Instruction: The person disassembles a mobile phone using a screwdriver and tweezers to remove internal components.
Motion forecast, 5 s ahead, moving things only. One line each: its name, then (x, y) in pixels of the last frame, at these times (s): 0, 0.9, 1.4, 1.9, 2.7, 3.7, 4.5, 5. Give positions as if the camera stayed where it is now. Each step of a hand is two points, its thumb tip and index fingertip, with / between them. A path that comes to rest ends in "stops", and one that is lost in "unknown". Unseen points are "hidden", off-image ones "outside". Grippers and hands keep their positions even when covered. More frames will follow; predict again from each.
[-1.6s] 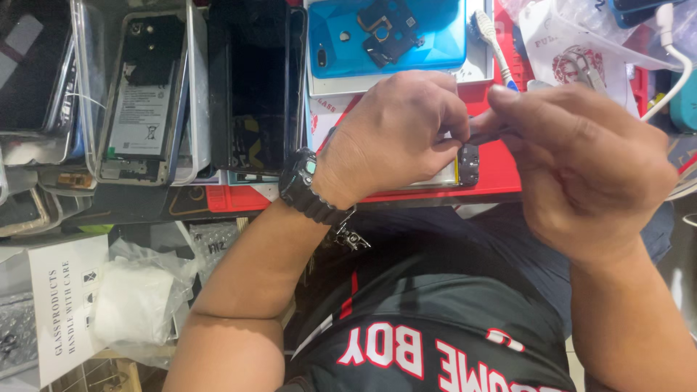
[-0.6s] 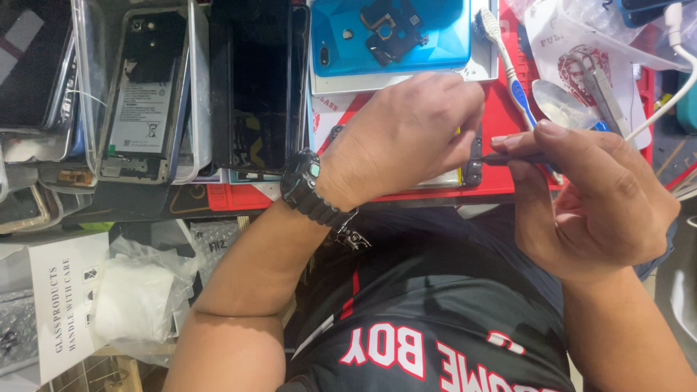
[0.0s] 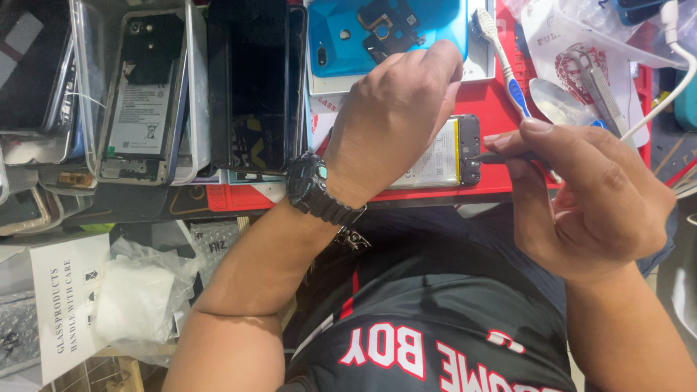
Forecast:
gray precision screwdriver: (521, 157) (521, 147) (515, 150) (516, 152) (527, 149) (531, 167) (520, 161) (510, 159)
left hand: (456, 81)/(444, 70) (447, 84)/(465, 73) (443, 85)/(445, 86) (446, 69)/(450, 64) (454, 159)/(461, 152) (468, 157)/(459, 151) (437, 58)/(435, 57) (467, 101)/(465, 76)
right hand: (521, 141)/(538, 122) (517, 149)/(532, 123) (510, 151)/(527, 125) (515, 146)/(524, 124) (534, 147)/(544, 116) (539, 154)/(567, 132) (515, 143)/(525, 123) (505, 151)/(510, 130)

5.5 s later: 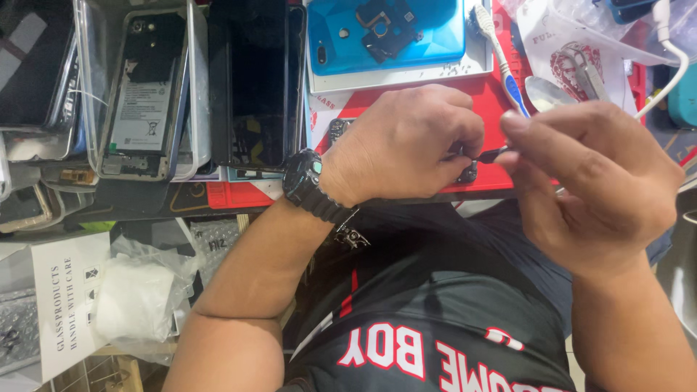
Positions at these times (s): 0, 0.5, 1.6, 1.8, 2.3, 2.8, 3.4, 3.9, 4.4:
gray precision screwdriver: (510, 154) (513, 153) (534, 168) (521, 171) (508, 169) (507, 175) (510, 170) (513, 165) (533, 169)
right hand: (525, 145)/(521, 120) (506, 149)/(517, 118) (512, 174)/(568, 133) (500, 172)/(537, 143) (507, 159)/(516, 144) (510, 164)/(504, 146) (508, 174)/(510, 154) (491, 175)/(532, 134) (503, 178)/(575, 126)

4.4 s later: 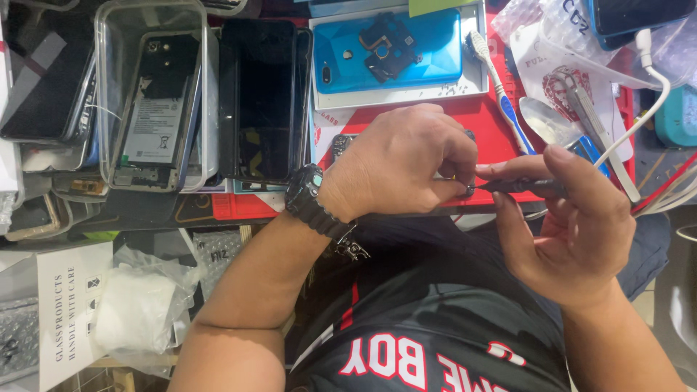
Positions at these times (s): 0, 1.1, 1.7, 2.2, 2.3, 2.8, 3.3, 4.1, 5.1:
gray precision screwdriver: (525, 187) (520, 199) (483, 195) (488, 195) (491, 196) (506, 202) (478, 212) (534, 75) (521, 90)
small black speaker cover: (462, 163) (462, 163) (462, 163) (462, 163) (462, 163) (462, 163) (462, 163) (462, 163) (463, 186)
left hand: (460, 187)/(458, 179) (460, 183)/(453, 173) (432, 85)/(435, 80) (454, 99)/(464, 74) (458, 144)/(460, 140) (449, 190)/(451, 180) (449, 196)/(449, 189) (455, 90)/(445, 79) (393, 215)/(396, 120)
right hand: (498, 195)/(562, 149) (491, 200)/(556, 163) (485, 187)/(497, 164) (486, 190)/(480, 161) (487, 181)/(486, 153) (509, 197)/(504, 167) (488, 221)/(482, 217) (519, 137)/(512, 109) (440, 212)/(498, 133)

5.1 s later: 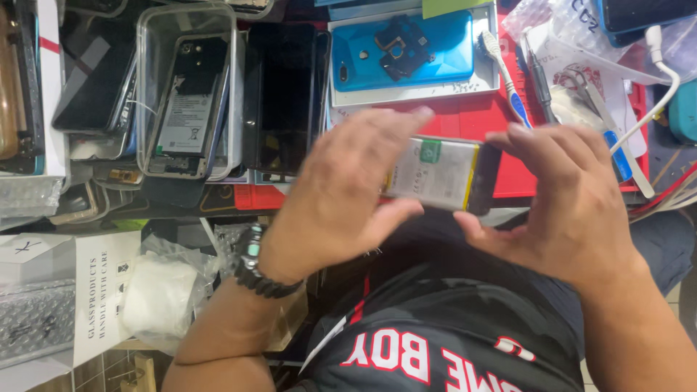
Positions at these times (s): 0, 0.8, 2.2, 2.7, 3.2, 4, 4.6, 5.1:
opened phone with exposed battery: (419, 169) (447, 240) (428, 254) (417, 242) (415, 240) (429, 196) (425, 184) (424, 184)
gray precision screwdriver: (541, 89) (541, 89) (538, 85) (518, 203) (535, 246) (529, 251) (523, 235) (521, 242)
small black speaker cover: (484, 180) (478, 290) (476, 255) (454, 233) (456, 232) (489, 214) (485, 195) (483, 192)
left hand: (414, 208)/(422, 114) (443, 286)/(511, 233) (467, 300)/(478, 192) (447, 276)/(450, 178) (444, 274)/(458, 178) (456, 253)/(500, 174) (455, 241)/(492, 157) (461, 233)/(484, 156)
right hand: (459, 207)/(518, 128) (509, 241)/(449, 235) (523, 111)/(549, 108) (565, 218)/(540, 190) (565, 273)/(523, 236) (523, 260)/(527, 242) (519, 244)/(523, 228) (523, 255)/(525, 231)

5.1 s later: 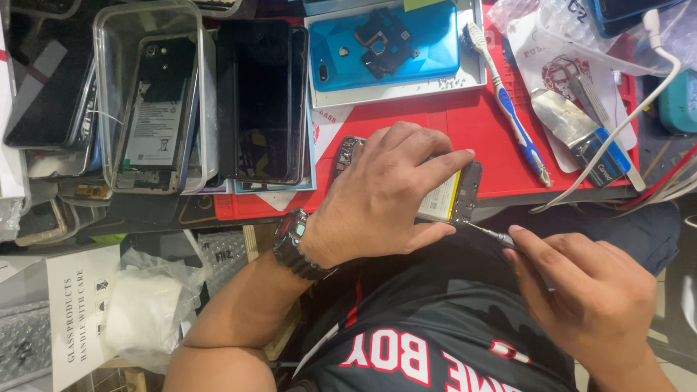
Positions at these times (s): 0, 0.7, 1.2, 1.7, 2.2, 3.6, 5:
gray precision screwdriver: (510, 241) (562, 130) (525, 105) stops
curved metal tweezers: (602, 124) (602, 124) (602, 124) (602, 124) (587, 112) (503, 222) (500, 241)
left hand: (448, 233)/(468, 153) (452, 218)/(468, 155) (456, 218)/(465, 205) (456, 227)/(455, 140) (447, 233)/(455, 150) (446, 228)/(459, 145) (446, 225)/(460, 145)
right hand: (512, 252)/(514, 228) (560, 182)/(554, 161) (644, 186)/(647, 167) (614, 168)/(628, 178) (590, 139)/(607, 139) (534, 258)/(498, 226) (505, 278)/(485, 243)

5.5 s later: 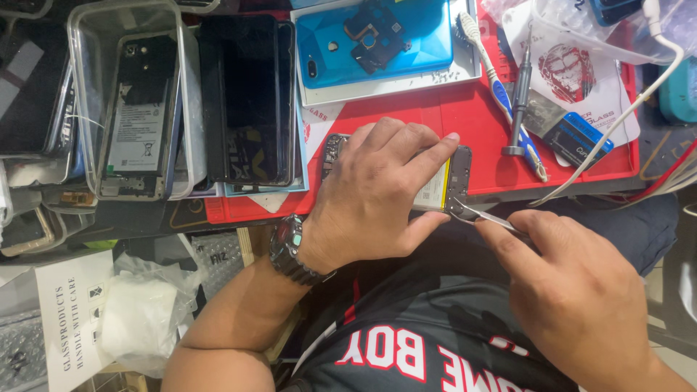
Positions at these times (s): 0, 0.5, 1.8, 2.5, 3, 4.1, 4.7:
opened phone with exposed battery: (397, 176) (398, 176) (403, 173) (410, 171) stops
curved metal tweezers: (503, 224) (497, 236) (490, 230) (650, 162) (588, 99) (595, 109) (595, 109)
small black speaker cover: (458, 180) (458, 180) (469, 165) (420, 84) (416, 91) (421, 17) hidden
left hand: (443, 220)/(455, 138) (442, 221)/(454, 139) (458, 174)/(461, 153) (409, 77)/(406, 84) (402, 84)/(385, 73) (399, 24)/(389, 20) (459, 162)/(459, 151)
right hand: (523, 262)/(485, 223) (506, 270)/(480, 229) (482, 232)/(474, 225) (618, 188)/(662, 158) (614, 135)/(624, 107) (515, 213)/(517, 203) (519, 212)/(520, 202)

